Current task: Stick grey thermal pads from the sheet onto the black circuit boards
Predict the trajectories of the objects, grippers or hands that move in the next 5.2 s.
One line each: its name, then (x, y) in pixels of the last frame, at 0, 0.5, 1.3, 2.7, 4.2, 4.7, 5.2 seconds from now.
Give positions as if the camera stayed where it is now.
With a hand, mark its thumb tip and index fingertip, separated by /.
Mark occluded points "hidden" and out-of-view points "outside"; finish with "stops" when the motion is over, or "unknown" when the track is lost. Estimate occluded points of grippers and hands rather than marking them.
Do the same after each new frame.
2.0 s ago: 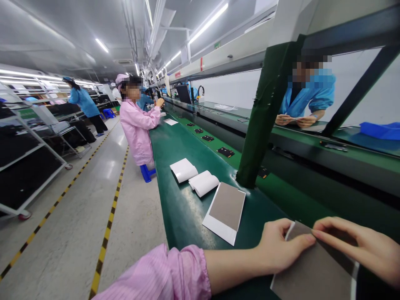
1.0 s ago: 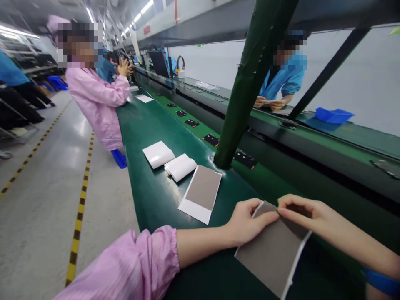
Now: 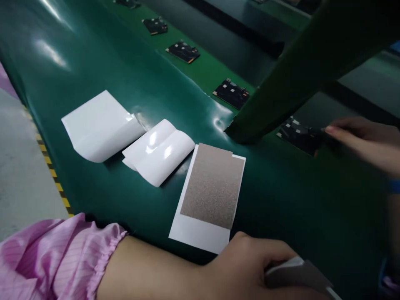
grey thermal pad sheet on white backing: (303, 282) (308, 296) (326, 297) outside hidden hidden outside
black circuit board: (231, 93) (231, 93) (231, 93) (231, 93) (231, 93) (231, 93) outside
left hand: outside/(339, 299) outside/(306, 298) (320, 244)/(290, 240) outside unknown

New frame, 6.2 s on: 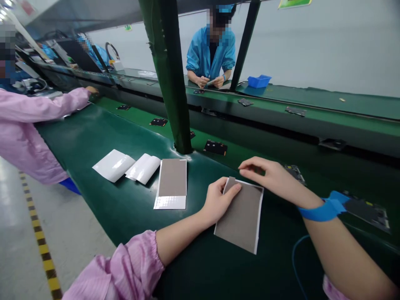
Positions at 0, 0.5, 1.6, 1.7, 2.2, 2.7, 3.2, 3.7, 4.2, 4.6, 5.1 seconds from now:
black circuit board: (216, 148) (216, 148) (216, 148) (216, 148) (216, 148) (216, 148) (216, 148) (216, 148) (318, 176) outside outside
black circuit board: (192, 135) (192, 135) (192, 135) (192, 135) (192, 135) (192, 135) (192, 135) (192, 135) (192, 135) (192, 135) (261, 158)
right hand: (242, 169)/(241, 171) (232, 176)/(239, 183) (243, 151)/(247, 148) (241, 150)/(243, 151) (227, 174)/(234, 179) (222, 139)/(224, 144) (230, 147)/(232, 152) (244, 148)/(246, 143) (295, 184)/(303, 175) (327, 166)/(336, 157) (256, 168)/(265, 162)

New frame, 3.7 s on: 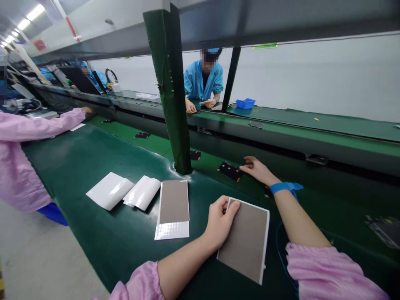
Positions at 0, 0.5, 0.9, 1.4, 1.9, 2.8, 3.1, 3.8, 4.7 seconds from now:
grey thermal pad sheet on white backing: (244, 240) (245, 240) (246, 238) (245, 240) (245, 238) (232, 214) stops
black circuit board: (267, 192) (307, 197) (370, 206) outside stops
black circuit board: (230, 172) (230, 172) (230, 172) (255, 177) (267, 182) (304, 200) stops
left hand: (238, 200)/(237, 209) (238, 202)/(236, 210) (239, 200)/(236, 209) (240, 200)/(236, 209) (235, 197)/(232, 207) (231, 193)/(227, 193) (232, 194)/(226, 198) (227, 191)/(213, 206) (232, 194)/(227, 195)
right hand: (242, 166)/(243, 161) (295, 201)/(300, 191) (320, 184)/(326, 174) (256, 186)/(263, 179) (265, 175)/(265, 172) (240, 192)/(240, 194) (240, 192)/(242, 197) (243, 193)/(246, 199) (246, 189)/(249, 192)

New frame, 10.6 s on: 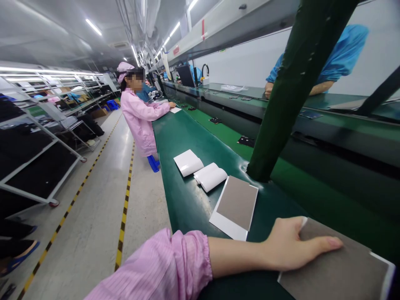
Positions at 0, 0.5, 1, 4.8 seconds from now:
grey thermal pad sheet on white backing: (338, 267) (335, 268) (327, 276) (292, 205)
left hand: (342, 245)/(333, 240) (341, 242)/(331, 241) (334, 235)/(325, 236) (287, 191)/(282, 198)

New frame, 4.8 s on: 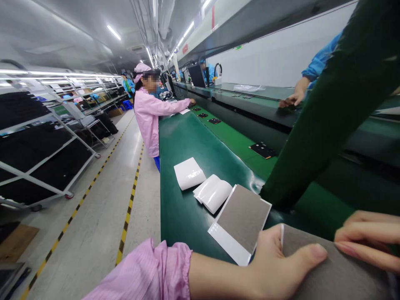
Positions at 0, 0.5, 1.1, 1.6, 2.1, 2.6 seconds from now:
grey thermal pad sheet on white backing: (334, 271) (331, 292) outside outside outside outside
left hand: (327, 249)/(313, 249) (319, 242)/(307, 242) (312, 233)/(305, 239) (367, 296)/(339, 293) outside outside

